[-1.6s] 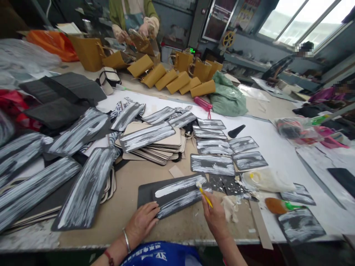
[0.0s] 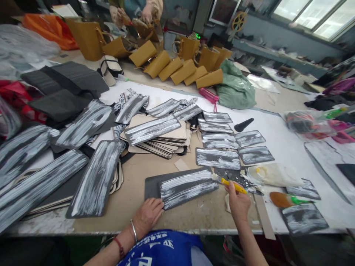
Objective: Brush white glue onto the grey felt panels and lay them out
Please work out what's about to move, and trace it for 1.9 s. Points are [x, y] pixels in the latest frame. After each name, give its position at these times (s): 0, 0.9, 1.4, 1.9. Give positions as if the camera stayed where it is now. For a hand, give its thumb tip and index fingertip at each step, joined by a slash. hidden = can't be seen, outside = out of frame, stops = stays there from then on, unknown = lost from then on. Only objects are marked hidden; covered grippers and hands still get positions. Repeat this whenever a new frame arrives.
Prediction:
yellow-handled glue brush: [230, 184] [220, 192] [201, 191] [201, 193]
left hand: [162, 208]/[165, 205] [161, 207]/[165, 201] [156, 188]/[164, 179] [162, 185]/[165, 183]
right hand: [231, 182]/[229, 182] [218, 196]/[216, 190] [203, 191]/[200, 188] [203, 194]/[199, 191]

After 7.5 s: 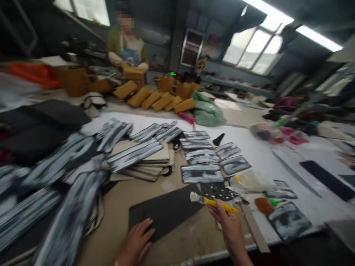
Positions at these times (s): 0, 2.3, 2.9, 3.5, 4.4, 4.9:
yellow-handled glue brush: [214, 203] hidden [201, 202] [186, 207] [166, 223] [211, 205]

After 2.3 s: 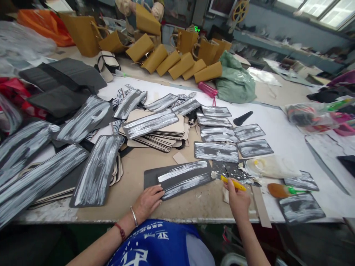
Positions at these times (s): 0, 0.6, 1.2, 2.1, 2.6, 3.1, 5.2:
yellow-handled glue brush: hidden [216, 177] [200, 179] [179, 188] [226, 182] [205, 189] outside
grey felt panel: [185, 178] [185, 178] [185, 178] [185, 178] [185, 178] [188, 178] [243, 206]
left hand: [160, 198]/[164, 194] [160, 198]/[165, 194] [159, 199]/[165, 194] [160, 198]/[164, 194] [158, 197]/[163, 188] [153, 183]/[159, 173] [233, 203]/[227, 204]

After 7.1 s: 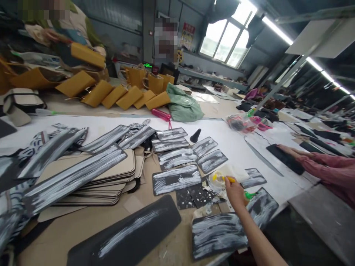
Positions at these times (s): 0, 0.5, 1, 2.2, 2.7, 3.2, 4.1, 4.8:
yellow-handled glue brush: [225, 179] [216, 192] [202, 211] hidden [192, 215] [186, 227] [175, 221] [174, 255]

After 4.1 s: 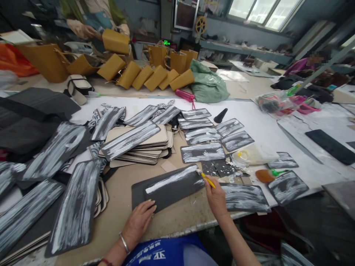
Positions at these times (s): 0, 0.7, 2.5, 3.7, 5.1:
yellow-handled glue brush: [207, 179] [208, 198] hidden [163, 201] [190, 188]
left hand: [150, 213]/[157, 208] [150, 213]/[157, 207] [140, 213]/[151, 206] [141, 219]/[150, 210] [144, 203]/[143, 189]
right hand: [206, 183]/[204, 177] [207, 203]/[206, 197] unknown

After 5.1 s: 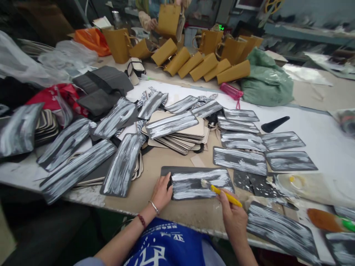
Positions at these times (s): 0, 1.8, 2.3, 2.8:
yellow-handled glue brush: [222, 194] hidden hidden [212, 201]

